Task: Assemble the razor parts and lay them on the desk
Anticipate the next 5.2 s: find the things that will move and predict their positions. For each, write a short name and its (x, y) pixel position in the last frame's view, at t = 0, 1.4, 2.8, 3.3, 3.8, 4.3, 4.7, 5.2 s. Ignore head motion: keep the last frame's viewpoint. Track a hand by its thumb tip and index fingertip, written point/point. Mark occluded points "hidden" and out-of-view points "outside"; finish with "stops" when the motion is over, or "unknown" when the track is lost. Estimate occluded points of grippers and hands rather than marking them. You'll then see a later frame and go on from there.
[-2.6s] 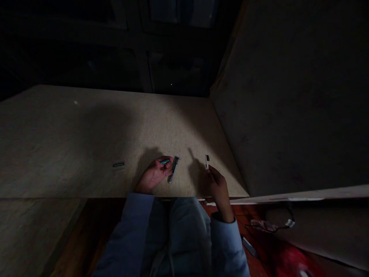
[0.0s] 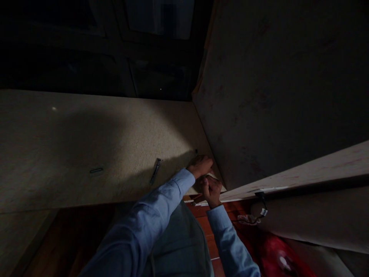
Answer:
razor cartridge with green strip: (96, 170) (96, 170) (96, 170) (96, 170) (96, 170) (97, 171) (100, 172) (122, 174)
clear plastic cartridge case: (96, 171) (96, 171) (96, 171) (96, 171) (96, 171) (96, 173) (99, 173) (119, 175)
left hand: (213, 172)/(209, 168) (137, 170)/(142, 167) (136, 173)/(141, 167) (135, 172)/(141, 168) (133, 174)/(140, 170) (99, 176)/(98, 167) (98, 177)/(95, 165) (121, 180)/(117, 166)
right hand: (205, 179)/(201, 188) (208, 168)/(208, 170) (171, 179)/(170, 175) (153, 174)/(158, 164) (154, 177)/(155, 170) stops

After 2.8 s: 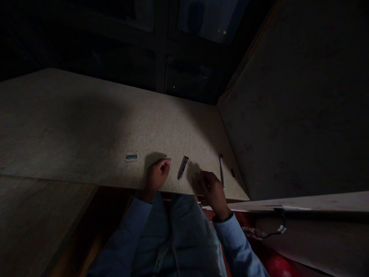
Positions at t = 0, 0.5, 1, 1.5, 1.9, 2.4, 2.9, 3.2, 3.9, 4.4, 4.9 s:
metal razor handle: (183, 168) (183, 169) (184, 171) (183, 173) (184, 172) (184, 172) (186, 171) (187, 170) (191, 169) (187, 166) (183, 163)
razor cartridge with green strip: (131, 156) (131, 156) (131, 156) (133, 157) (132, 158) (153, 164) (181, 170) (190, 173) (226, 181) (223, 177) (208, 165)
clear plastic cartridge case: (131, 157) (131, 157) (131, 157) (132, 158) (132, 159) (152, 165) (180, 170) (190, 173) (217, 167) stops
left hand: (167, 165)/(172, 161) (166, 165)/(171, 162) (166, 166)/(171, 163) (137, 162)/(136, 154) (133, 163)/(131, 151) (154, 170)/(153, 155) (184, 176)/(186, 159) (194, 178)/(198, 163) (212, 170)/(218, 163) (206, 168)/(204, 158) (185, 164)/(184, 165)
right hand: (201, 177)/(199, 173) (182, 169)/(186, 160) (184, 173)/(183, 166) (184, 174)/(183, 167) (183, 174)/(183, 168) (185, 173)/(184, 166) (186, 172)/(180, 167) (197, 172)/(191, 170) (227, 181)/(224, 181) (225, 180)/(223, 179) (210, 168)/(207, 167)

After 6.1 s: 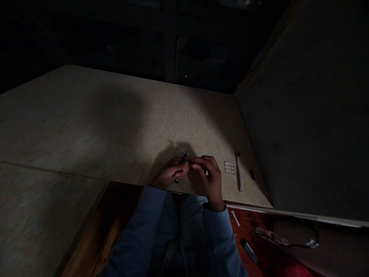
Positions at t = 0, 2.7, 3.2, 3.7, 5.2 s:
metal razor handle: (181, 166) (184, 168) (186, 168) (189, 169) (190, 171)
left hand: (188, 164)/(192, 167) (189, 162)/(193, 161) (187, 154)/(196, 159) (189, 162)/(193, 167) (190, 170)/(190, 178)
right hand: (195, 165)/(193, 161) (192, 172)/(193, 159) (196, 167)/(201, 154) (196, 168)/(199, 154) (199, 174)/(197, 160)

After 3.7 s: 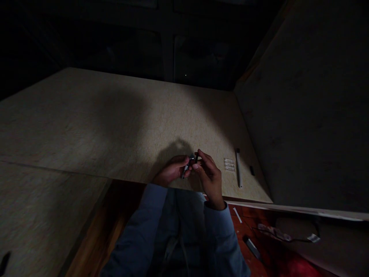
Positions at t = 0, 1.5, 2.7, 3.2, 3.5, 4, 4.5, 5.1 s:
metal razor handle: (188, 165) (188, 168) (193, 171) (193, 171) (191, 173) (189, 170) (189, 169) (195, 169)
razor cartridge with green strip: (197, 157) (196, 162) (200, 168) (200, 169) (198, 169) (198, 166) (198, 163) (207, 160)
left hand: (188, 159)/(192, 164) (189, 167)/(189, 174) (195, 172)/(193, 178) (194, 173)/(193, 179) (191, 174)/(191, 179) (189, 171)/(189, 178) (190, 167)/(189, 174) (194, 168)/(198, 168)
right hand: (195, 165)/(197, 151) (198, 171)/(196, 157) (200, 176)/(199, 163) (199, 176)/(199, 163) (198, 177)/(197, 164) (198, 174)/(197, 161) (199, 170)/(199, 159) (209, 166)/(208, 156)

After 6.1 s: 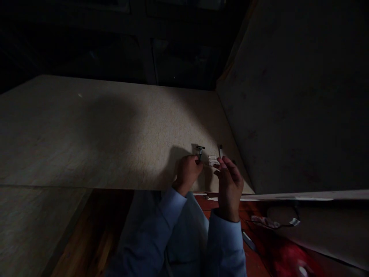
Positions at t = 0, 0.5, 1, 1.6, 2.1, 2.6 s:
metal razor handle: (199, 158) (206, 157) (206, 159) (207, 161) stops
left hand: (201, 162)/(202, 164) (207, 164)/(207, 164) (212, 164)/(207, 152) (212, 165)/(213, 159) (187, 162)/(193, 155) (165, 168)/(164, 158)
right hand: (223, 164)/(224, 158) (225, 165)/(225, 162) (224, 166)/(224, 162) (231, 168)/(231, 166) (221, 173)/(222, 167) (187, 171)/(185, 166)

